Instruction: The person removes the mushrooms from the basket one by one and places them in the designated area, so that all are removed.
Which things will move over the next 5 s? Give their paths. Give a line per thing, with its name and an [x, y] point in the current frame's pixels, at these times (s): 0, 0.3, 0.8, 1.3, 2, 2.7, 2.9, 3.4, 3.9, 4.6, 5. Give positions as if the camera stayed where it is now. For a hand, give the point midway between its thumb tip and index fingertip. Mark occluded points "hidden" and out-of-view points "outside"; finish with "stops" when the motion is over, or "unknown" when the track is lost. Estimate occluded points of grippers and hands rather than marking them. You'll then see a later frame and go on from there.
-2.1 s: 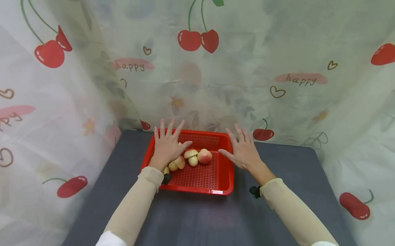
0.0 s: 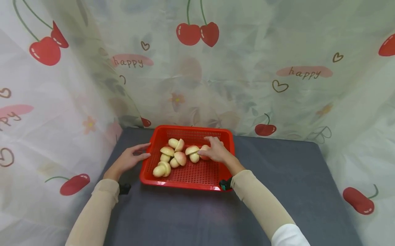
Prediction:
toy mushroom with pink cap: [206, 152] [206, 152] [206, 152] [205, 153] [205, 151] [203, 148] [203, 148] [212, 144] [224, 141] [243, 141] [249, 143]
right hand: [201, 144] [202, 146] [204, 147] [203, 150] [203, 149] [198, 147] [199, 147] [208, 144] [221, 141] [241, 139] [247, 141]

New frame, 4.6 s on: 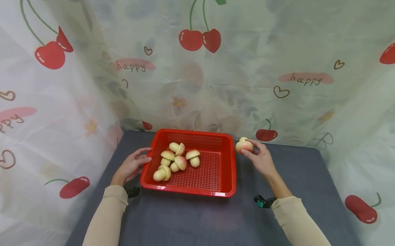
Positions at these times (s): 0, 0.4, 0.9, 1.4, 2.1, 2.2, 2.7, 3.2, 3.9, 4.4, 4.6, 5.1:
toy mushroom with pink cap: [244, 146] [250, 148] stops
right hand: [242, 144] [248, 146] [249, 148] [250, 148] [253, 146] [254, 146] [255, 145] [255, 145] [246, 143] [239, 143] [235, 143] [222, 146]

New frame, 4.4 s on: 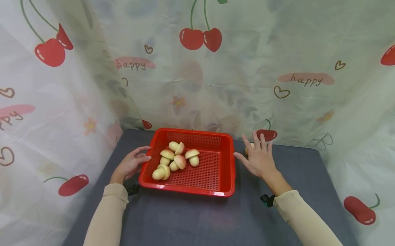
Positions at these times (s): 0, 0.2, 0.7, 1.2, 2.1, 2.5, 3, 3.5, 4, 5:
right hand: [238, 143] [235, 143] [222, 145] [210, 146] [200, 149] [195, 146] [193, 145] [191, 144] [190, 148] [193, 150]

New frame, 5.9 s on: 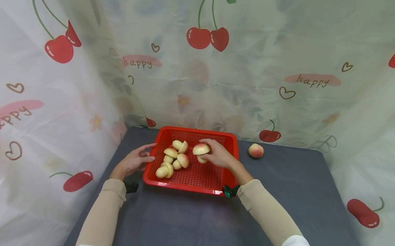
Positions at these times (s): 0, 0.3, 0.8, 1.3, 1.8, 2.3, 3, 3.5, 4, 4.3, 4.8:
toy mushroom with pink cap: [202, 152] [205, 152] [210, 153] [219, 151] [228, 150] [241, 151] [262, 156] [272, 158] stops
right hand: [200, 148] [203, 149] [208, 150] [217, 147] [227, 146] [239, 147] [260, 152] [269, 153] [271, 153] stops

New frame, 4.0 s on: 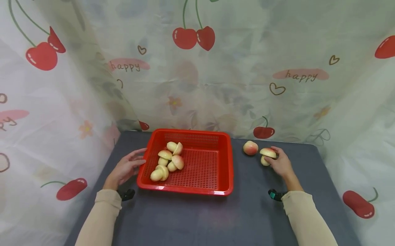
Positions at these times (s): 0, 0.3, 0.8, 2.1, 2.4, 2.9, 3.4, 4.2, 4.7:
right hand: [266, 150] [267, 150] [267, 151] [269, 147] [263, 144] [248, 142] [232, 144] unknown

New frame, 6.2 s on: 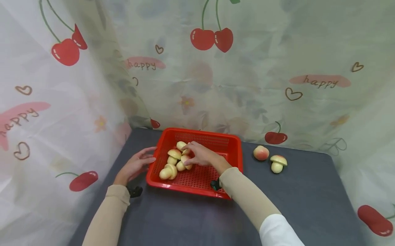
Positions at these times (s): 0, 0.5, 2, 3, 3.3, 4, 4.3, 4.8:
toy mushroom with pink cap: [185, 163] [184, 163] [190, 159] [203, 153] [213, 152] [239, 146] [253, 145] [278, 146]
right hand: [184, 155] [183, 160] [190, 156] [204, 151] [213, 150] [240, 144] [254, 142] [278, 143]

